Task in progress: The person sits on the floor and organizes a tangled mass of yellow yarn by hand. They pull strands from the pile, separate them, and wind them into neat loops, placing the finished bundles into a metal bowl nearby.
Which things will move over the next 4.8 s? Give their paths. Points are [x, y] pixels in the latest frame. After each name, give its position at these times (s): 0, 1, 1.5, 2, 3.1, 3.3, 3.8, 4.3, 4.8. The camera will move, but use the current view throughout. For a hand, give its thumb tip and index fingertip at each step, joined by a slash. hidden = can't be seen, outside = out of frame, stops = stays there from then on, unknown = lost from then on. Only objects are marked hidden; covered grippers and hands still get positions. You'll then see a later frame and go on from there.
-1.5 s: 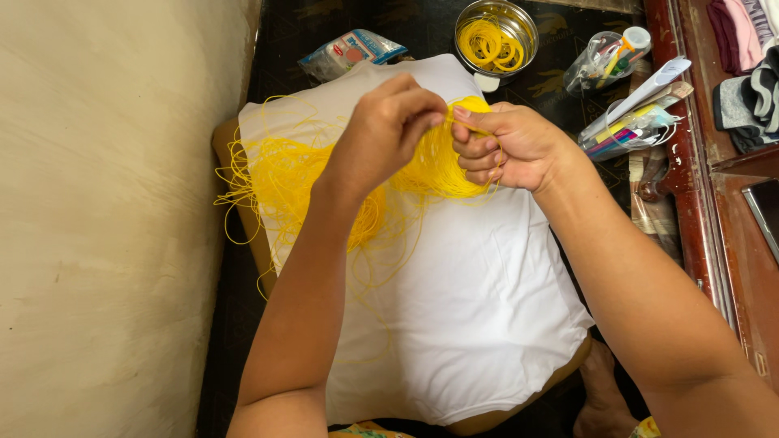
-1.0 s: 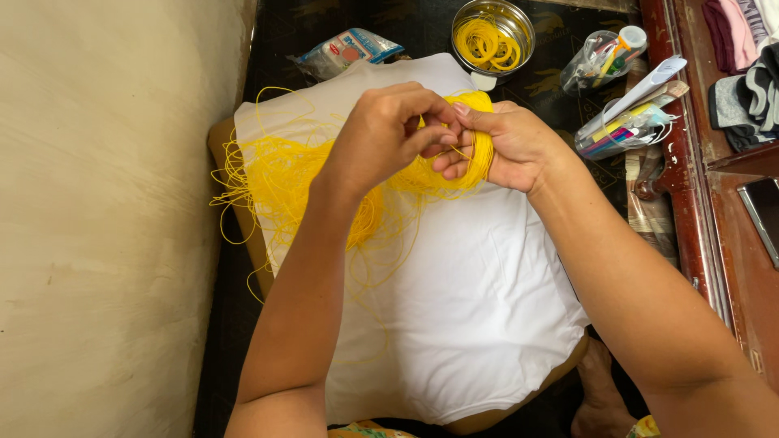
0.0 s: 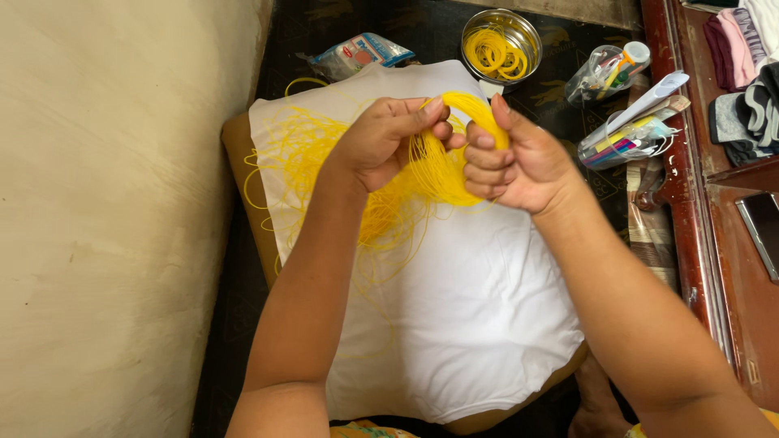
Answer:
wound coil of yellow yarn: [456, 146] [573, 108] [662, 101] [573, 110] [474, 159] [484, 158] [597, 106] [640, 87] [594, 81]
tangled pile of yellow yarn: [347, 183] [369, 177] [356, 176] [327, 186] [327, 186] [327, 186] [395, 178] [408, 169] [401, 180]
left hand: [437, 105]/[445, 127] [385, 154]/[384, 130] [330, 176]/[315, 126] [493, 167]/[487, 132] [461, 122]/[462, 106] [454, 119]/[456, 112] [411, 154]/[415, 141] [384, 170]/[404, 117] [468, 141]/[472, 131]
right hand: [499, 95]/[494, 144] [649, 72]/[663, 100] [733, 81]/[742, 107] [651, 68]/[664, 97] [481, 115]/[478, 143] [506, 122]/[522, 142] [659, 76]/[677, 98] [727, 58]/[730, 77] [681, 43]/[677, 64]

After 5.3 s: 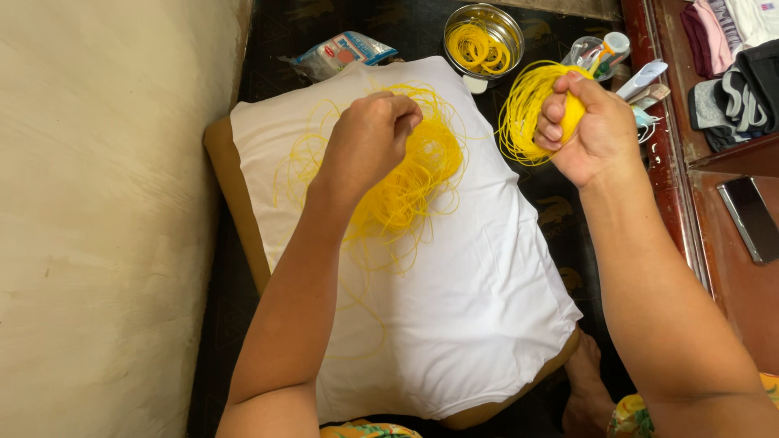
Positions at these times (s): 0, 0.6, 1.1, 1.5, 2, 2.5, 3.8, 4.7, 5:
wound coil of yellow yarn: [544, 112] [533, 71] [617, 50] [646, 44] [587, 69] [562, 72] [646, 26] [522, 101] [495, 124]
tangled pile of yellow yarn: [399, 170] [395, 140] [384, 149] [380, 189] [345, 186] stops
white cloth: [402, 246] [402, 246] [402, 246] [402, 246] [402, 246] [402, 246] [402, 246] [383, 245] [379, 247]
left hand: [413, 113]/[413, 113] [411, 151]/[346, 86] [343, 157]/[352, 103] [324, 211]/[337, 199] [345, 173]/[334, 134] [430, 146]/[438, 109] [367, 134]/[348, 98] [231, 198]/[219, 197] [237, 209]/[226, 214]
right hand: [576, 76]/[566, 88] [578, 23]/[569, 41] [676, 11]/[679, 22] [711, 8]/[721, 27] [660, 24]/[666, 49] [652, 12]/[668, 44] outside/[742, 9] [502, 96]/[502, 111] [468, 125]/[471, 137]

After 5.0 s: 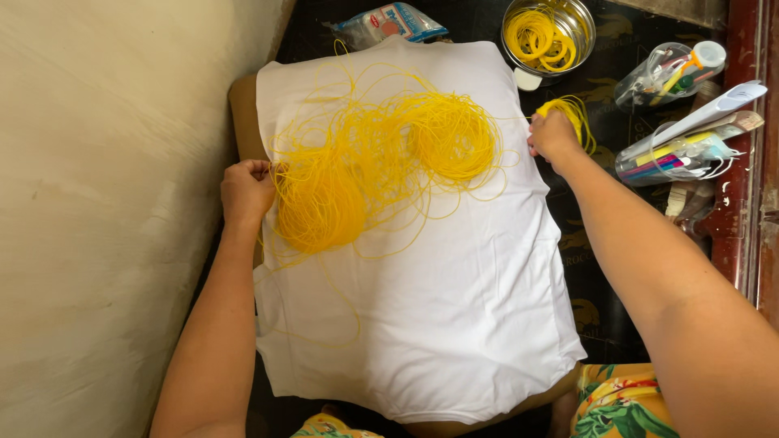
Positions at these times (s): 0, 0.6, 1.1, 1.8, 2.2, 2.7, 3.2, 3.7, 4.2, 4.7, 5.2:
wound coil of yellow yarn: [564, 122] [547, 125] [540, 128] [509, 69] [516, 68] outside [535, 42] [526, 55] [537, 42] [574, 16] [593, 30]
tangled pile of yellow yarn: [371, 168] [371, 168] [371, 168] [371, 168] [371, 168] [371, 168] [371, 168] [371, 168] [371, 168] [461, 172] [455, 164]
white cloth: [408, 231] [385, 223] [382, 223] [411, 243] stops
left hand: [278, 167]/[267, 170] [235, 172]/[232, 168] [273, 169]/[222, 163] [460, 110]/[448, 2] [514, 40]/[498, 50] [426, 52]/[420, 46] [516, 77]/[522, 78] [503, 29]/[503, 18] [480, 87]/[462, 27] [403, 175]/[399, 110] [397, 162]/[331, 84]
right hand: [532, 118]/[533, 132] [519, 118]/[520, 131] [507, 121]/[514, 129] [531, 28]/[538, 60] outside/[573, 68] outside outside/[550, 20] [531, 10]/[531, 43] outside/[574, 22] outside outside/[661, 19]

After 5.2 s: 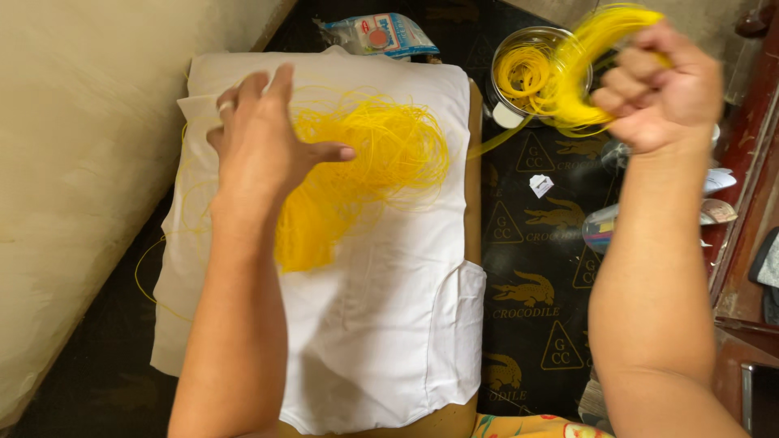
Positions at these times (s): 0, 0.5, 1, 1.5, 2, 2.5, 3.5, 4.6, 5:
wound coil of yellow yarn: [590, 67] [500, 128] [478, 107] [424, 148] [434, 203] [596, 149] [662, 145] [687, 162] [716, 166]
left hand: [345, 161]/[290, 75] [489, 143]/[498, 103] [455, 27]/[461, 82] [428, 134]/[408, 157] [423, 154]/[423, 180] [441, 183]/[440, 171] [333, 140]/[332, 124] [491, 179]/[511, 166] [328, 126]/[337, 130]
right hand: [660, 33]/[664, 65] [529, 100]/[534, 129] [536, 33]/[536, 91] [463, 97]/[471, 145] [483, 168]/[484, 205] [666, 126]/[675, 158] [735, 139]/[736, 174] outside outside/[778, 213]

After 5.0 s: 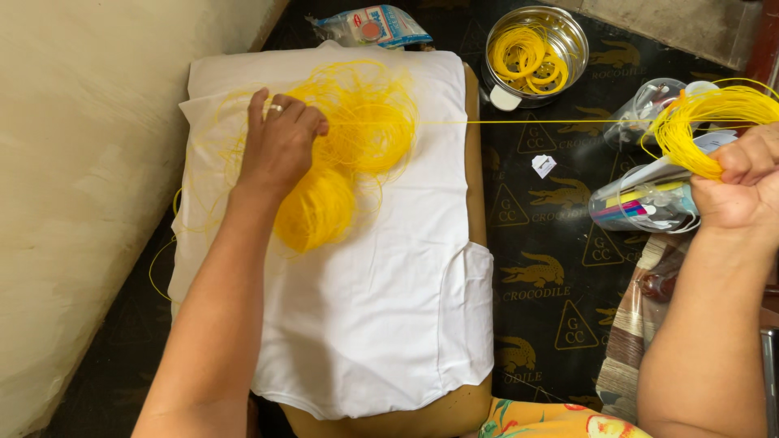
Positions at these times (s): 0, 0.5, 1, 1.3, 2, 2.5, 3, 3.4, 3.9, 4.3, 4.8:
wound coil of yellow yarn: [712, 128] [648, 149] [510, 165] [475, 174] [495, 197] [527, 223] [565, 209] [559, 195] [552, 186] [522, 157] [472, 188]
tangled pile of yellow yarn: [331, 156] [324, 157] [364, 172] [369, 177] [379, 176] [382, 171] [380, 164] [389, 161] [383, 165] [382, 170] [378, 171]
small white paper tag: [543, 165] [543, 165] [543, 165] [543, 165] [543, 165] [543, 165] [543, 165] [541, 157] [537, 149] [550, 66] [483, 115]
left hand: [314, 126]/[323, 129] [320, 130]/[322, 134] [433, 163]/[428, 166] [438, 168]/[430, 168] [416, 168]/[413, 156] [424, 168]/[422, 172] [416, 168]/[415, 169] [415, 167]/[414, 166] [413, 168]/[413, 164] [423, 165]/[423, 164] [423, 165]/[423, 166]
right hand: outside [720, 130]/[716, 155] [525, 134]/[512, 153] [473, 151]/[461, 172] [523, 159]/[523, 186] [556, 197]/[547, 205] [560, 181]/[552, 188] [521, 189]/[540, 172] [520, 181]/[531, 181] [522, 139]/[526, 139] [468, 155]/[456, 160]

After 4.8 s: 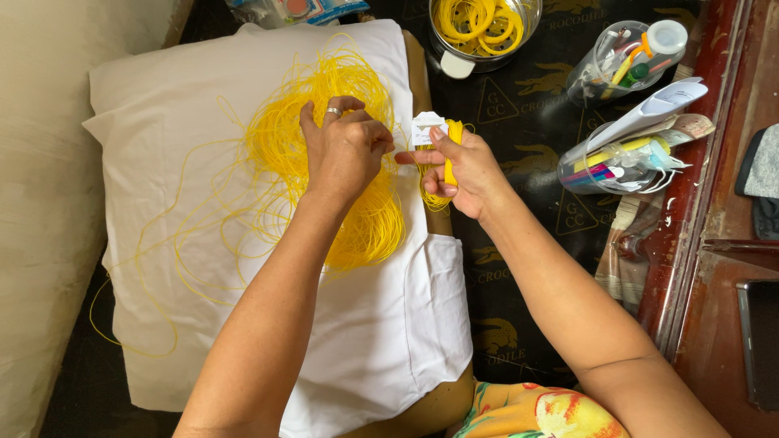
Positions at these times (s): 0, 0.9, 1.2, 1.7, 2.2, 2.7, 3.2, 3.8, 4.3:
wound coil of yellow yarn: [443, 164] [445, 126] [444, 132] [440, 132] [434, 133] [442, 121] [433, 110] [431, 104] [432, 87]
small white paper tag: [426, 128] [406, 147] [399, 149] [396, 153] [398, 148] [400, 147] [398, 149] [377, 138] [385, 126]
left hand: [384, 145]/[384, 145] [392, 155]/[389, 138] [387, 153]/[399, 141] [403, 166]/[397, 150] [405, 162]/[391, 147] [401, 146]/[393, 141] [393, 153]/[382, 142] [392, 142]/[385, 140] [387, 143]/[381, 136]
right hand: [433, 128]/[421, 134] [415, 149]/[426, 144] [418, 150]/[427, 146] [416, 148]/[427, 141] [419, 140]/[420, 134] [426, 134]/[427, 134] [414, 137]/[417, 124] [402, 128]/[408, 115] [412, 103]/[421, 94]

